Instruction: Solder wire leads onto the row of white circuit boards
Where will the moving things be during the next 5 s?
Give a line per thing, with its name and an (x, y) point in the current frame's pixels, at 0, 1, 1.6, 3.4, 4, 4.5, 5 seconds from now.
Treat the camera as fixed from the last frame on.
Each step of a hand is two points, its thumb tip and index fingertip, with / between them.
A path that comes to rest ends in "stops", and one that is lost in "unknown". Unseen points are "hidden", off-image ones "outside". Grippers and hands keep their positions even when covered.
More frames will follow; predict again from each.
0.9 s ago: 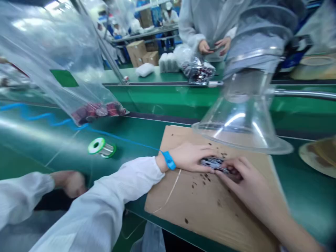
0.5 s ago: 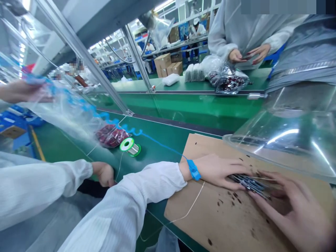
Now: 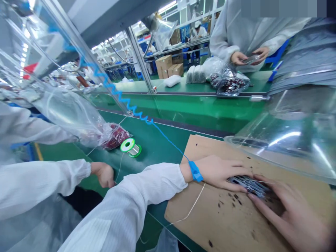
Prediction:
stack of white circuit boards: (250, 185) (245, 189) (249, 189) (245, 196) (248, 203) (280, 198) (297, 204)
left hand: (249, 193)/(253, 179) (243, 194)/(250, 187) (245, 195)/(252, 185) (246, 195)/(241, 192) unknown
right hand: (250, 194)/(251, 181) (251, 199)/(248, 181) (251, 195)/(249, 182) (242, 216)/(249, 172) (242, 226)/(228, 187) (295, 201)/(267, 188) (318, 199)/(274, 187)

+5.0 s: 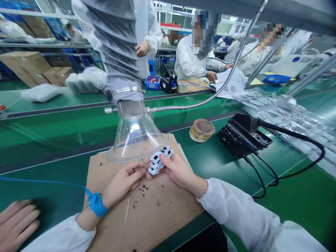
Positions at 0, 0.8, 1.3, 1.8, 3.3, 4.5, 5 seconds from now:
stack of white circuit boards: (160, 160) (176, 194) (188, 201) (188, 201) (156, 198) (158, 192) (159, 186)
left hand: (149, 166)/(150, 168) (149, 169)/(152, 172) (149, 169)/(151, 174) (149, 170)/(152, 174) (148, 179)/(144, 186) (145, 177)/(146, 181) (145, 173)/(146, 176)
right hand: (160, 153)/(154, 157) (183, 186)/(163, 194) (198, 191)/(178, 209) (199, 191)/(174, 211) (149, 196)/(151, 208) (151, 188)/(148, 201) (150, 179)/(148, 194)

